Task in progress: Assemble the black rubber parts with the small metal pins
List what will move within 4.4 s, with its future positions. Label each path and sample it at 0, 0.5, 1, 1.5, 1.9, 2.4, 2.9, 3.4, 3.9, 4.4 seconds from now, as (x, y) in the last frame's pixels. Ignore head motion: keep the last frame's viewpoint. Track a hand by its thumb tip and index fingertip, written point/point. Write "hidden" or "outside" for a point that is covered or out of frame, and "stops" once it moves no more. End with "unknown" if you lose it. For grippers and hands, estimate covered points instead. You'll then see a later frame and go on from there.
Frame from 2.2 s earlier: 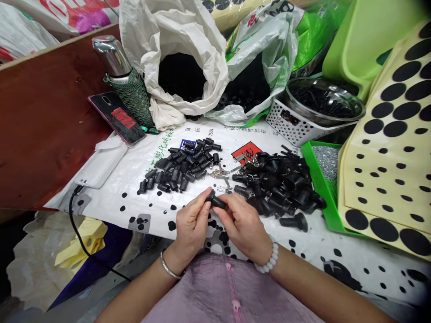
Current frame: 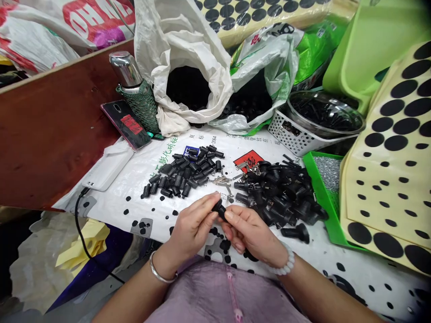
black flared rubber part with metal pin: (220, 209) (219, 206) (218, 204) (231, 222) (231, 219) (230, 231) (225, 226) (223, 216) (220, 214) (214, 213)
left hand: (214, 215)/(220, 195) (213, 210)/(218, 196) (212, 216)/(214, 189) (229, 237)/(233, 208) (228, 230)/(226, 216) (237, 260)/(239, 217) (224, 231)/(232, 206) (212, 214)/(221, 202) (211, 222)/(215, 198) (207, 220)/(208, 199)
right hand: (225, 211)/(224, 224) (222, 213)/(224, 222) (222, 215)/(219, 216) (232, 228)/(228, 220) (234, 225)/(236, 221) (232, 235)/(235, 232) (228, 234)/(232, 233) (227, 222)/(230, 220) (226, 220)/(223, 215) (217, 217)/(215, 213)

